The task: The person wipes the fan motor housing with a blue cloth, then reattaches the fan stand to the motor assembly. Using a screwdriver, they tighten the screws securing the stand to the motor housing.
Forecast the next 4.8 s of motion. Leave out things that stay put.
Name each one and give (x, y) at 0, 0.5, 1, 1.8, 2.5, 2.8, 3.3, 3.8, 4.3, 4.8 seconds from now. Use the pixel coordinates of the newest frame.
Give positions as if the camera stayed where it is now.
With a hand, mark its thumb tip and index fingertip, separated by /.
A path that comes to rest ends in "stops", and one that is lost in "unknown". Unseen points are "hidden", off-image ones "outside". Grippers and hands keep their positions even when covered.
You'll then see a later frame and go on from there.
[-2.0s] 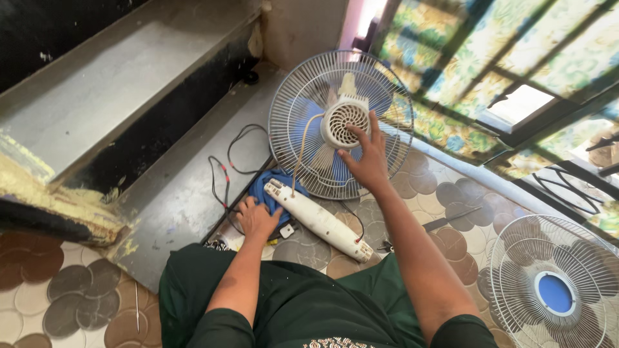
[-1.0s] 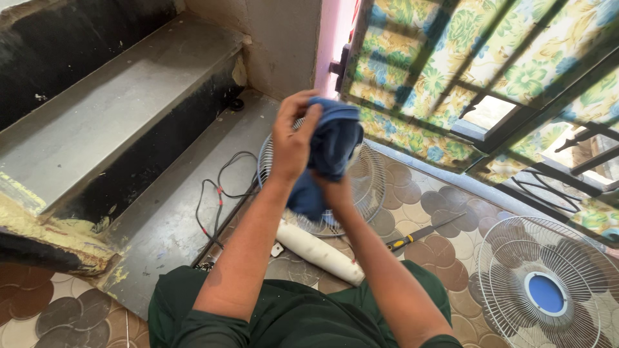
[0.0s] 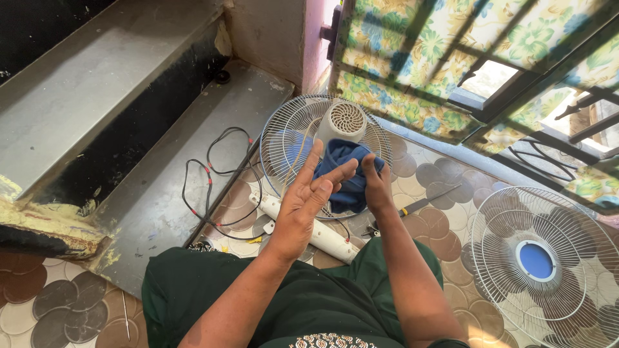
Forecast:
blue cloth: (348, 174) (352, 186) (353, 184) (397, 139) (349, 102) (346, 114) (348, 98) (333, 167) (345, 106) (351, 105)
left hand: (326, 181)/(318, 142) (301, 184)/(315, 144) (293, 168)/(334, 150) (324, 176)/(304, 134) (350, 149)/(321, 114) (349, 147)/(321, 110) (325, 153)/(317, 118) (313, 132)/(317, 106) (351, 129)/(362, 99) (326, 93)/(321, 68)
right hand: (367, 153)/(354, 154) (354, 181)/(352, 162) (357, 180)/(354, 165) (421, 116)/(425, 124) (338, 103)/(356, 91) (342, 141)/(342, 115) (324, 114)/(334, 98) (327, 182)/(320, 171) (332, 104)/(347, 89) (333, 108)/(348, 93)

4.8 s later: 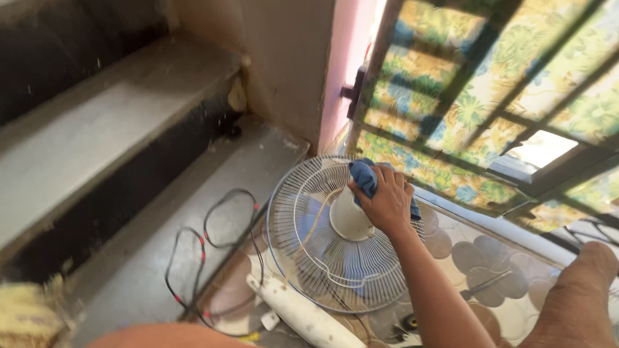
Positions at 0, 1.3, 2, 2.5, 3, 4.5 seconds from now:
blue cloth: (371, 182) (395, 201) (372, 171) (372, 232) (388, 190) (350, 198)
left hand: (342, 183)/(337, 149) outside (382, 186)/(357, 158) (380, 182)/(361, 159) (378, 177)/(361, 159) (310, 184)/(315, 177)
right hand: (351, 185)/(369, 166) (401, 183)/(391, 191) (376, 149)/(362, 157) (376, 227)/(374, 219) (381, 195)/(388, 179) (336, 226)/(330, 210)

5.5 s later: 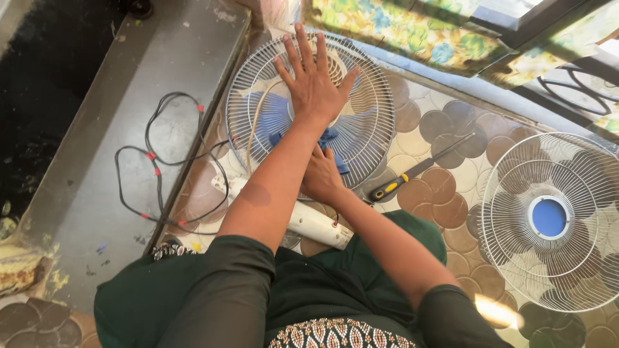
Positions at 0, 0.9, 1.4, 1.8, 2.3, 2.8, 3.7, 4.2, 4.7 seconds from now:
blue cloth: (324, 150) (298, 35) (355, 116) (358, 48) (401, 124) (318, 137) (237, 101) (325, 157) (396, 111)
left hand: (358, 68)/(317, 31) (351, 79)/(325, 37) (352, 75)/(328, 36) (351, 75)/(329, 37) (355, 75)/(334, 40) (349, 71)/(326, 35) (353, 68)/(329, 35) (356, 66)/(335, 31) (359, 68)/(338, 33)
right hand: (297, 180)/(293, 160) (313, 54)/(300, 28) (374, 121)/(358, 113) (349, 66)/(357, 45) (380, 138)/(388, 123) (281, 185)/(279, 152) (241, 142)/(225, 132) (350, 186)/(337, 188) (417, 136)/(404, 139)

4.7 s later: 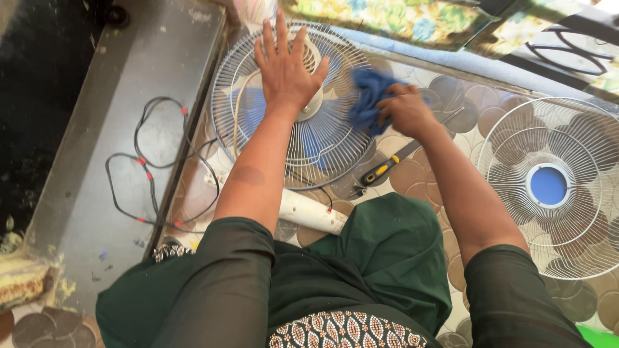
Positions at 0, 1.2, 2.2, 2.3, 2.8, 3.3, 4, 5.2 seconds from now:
blue cloth: (371, 100) (442, 136) stops
white fan stand with blue panel: (292, 206) (292, 206) (292, 206) (281, 207) (235, 168) (262, 164) (273, 97) (167, 123)
black power cord with red tape and white plug: (150, 166) (150, 166) (150, 166) (150, 166) (150, 166) (150, 166) (173, 160) (159, 187)
left hand: (326, 60)/(301, 27) (258, 141)/(236, 107) (281, 183)/(234, 191) (288, 187)/(243, 201) (267, 164)/(207, 133) (242, 128)/(231, 142) (267, 154)/(275, 163) (201, 167)/(207, 150)
right hand: (395, 122)/(382, 127) (282, 131)/(298, 91) (264, 89)/(288, 42) (263, 89)/(287, 40) (264, 95)/(295, 35) (281, 89)/(296, 50) (285, 164)/(287, 138) (182, 179)/(185, 166)

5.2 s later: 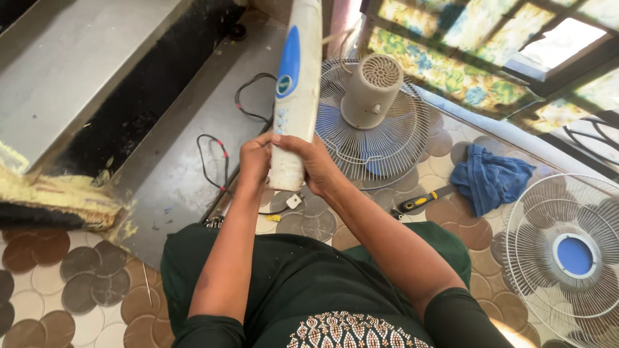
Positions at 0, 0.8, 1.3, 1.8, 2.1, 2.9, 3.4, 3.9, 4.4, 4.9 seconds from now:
fan head with motor housing, grille and blue blades: (366, 114) (366, 114) (366, 114) (366, 112) (365, 119) (315, 122) (313, 131) (317, 131) stops
white fan stand with blue panel: (299, 87) (287, 123) (297, 124) (305, 127) (289, 91) (249, 85) (311, 100) (325, 70) (321, 76) (296, 75)
black power cord with red tape and white plug: (225, 155) (227, 180) (204, 162) stops
left hand: (274, 144)/(283, 132) (196, 130)/(200, 100) (285, 168)/(272, 121) (294, 171)/(280, 126) (285, 149)/(255, 94) (253, 142)/(216, 88) (328, 134)/(298, 101) (342, 103)/(310, 76) (342, 101)/(302, 79) (318, 97)/(289, 82)
right hand: (279, 139)/(276, 133) (291, 143)/(292, 125) (315, 168)/(325, 153) (357, 168)/(357, 160) (333, 158)/(337, 153) (226, 88)/(224, 83) (329, 149)/(313, 151) (395, 144)/(388, 158) (390, 122)/(394, 140) (393, 115)/(375, 128)

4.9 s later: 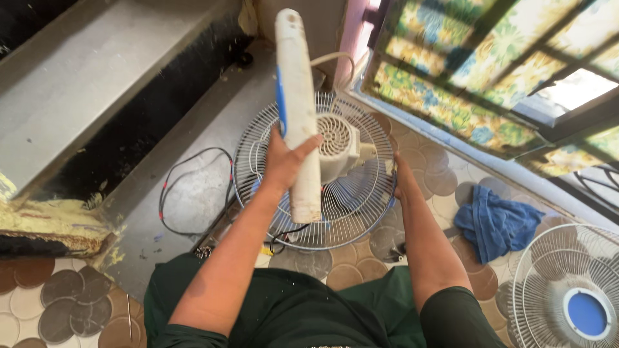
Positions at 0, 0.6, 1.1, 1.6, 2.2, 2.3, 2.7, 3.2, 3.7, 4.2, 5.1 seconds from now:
fan head with motor housing, grille and blue blades: (321, 164) (347, 118) (392, 116) (390, 138) (388, 123) (388, 121) (387, 123) (386, 125) (384, 125) (379, 128) (364, 150)
white fan stand with blue panel: (298, 116) (203, 119) (262, 191) (238, 186) (267, 156) (265, 155) (265, 158) (257, 146) (236, 124) (254, 64) (281, 79)
left hand: (320, 138)/(291, 120) (226, 147)/(207, 129) (268, 223)/(247, 178) (229, 227)/(233, 179) (248, 200)/(249, 142) (252, 190)/(260, 133) (253, 185)/(271, 130) (245, 177)/(263, 121) (230, 159)/(267, 93) (217, 85)/(290, 51) (257, 83)/(290, 66)
right hand: (397, 150)/(378, 161) (427, 46)/(427, 63) (367, 67)/(390, 67) (372, 35)/(402, 54) unknown

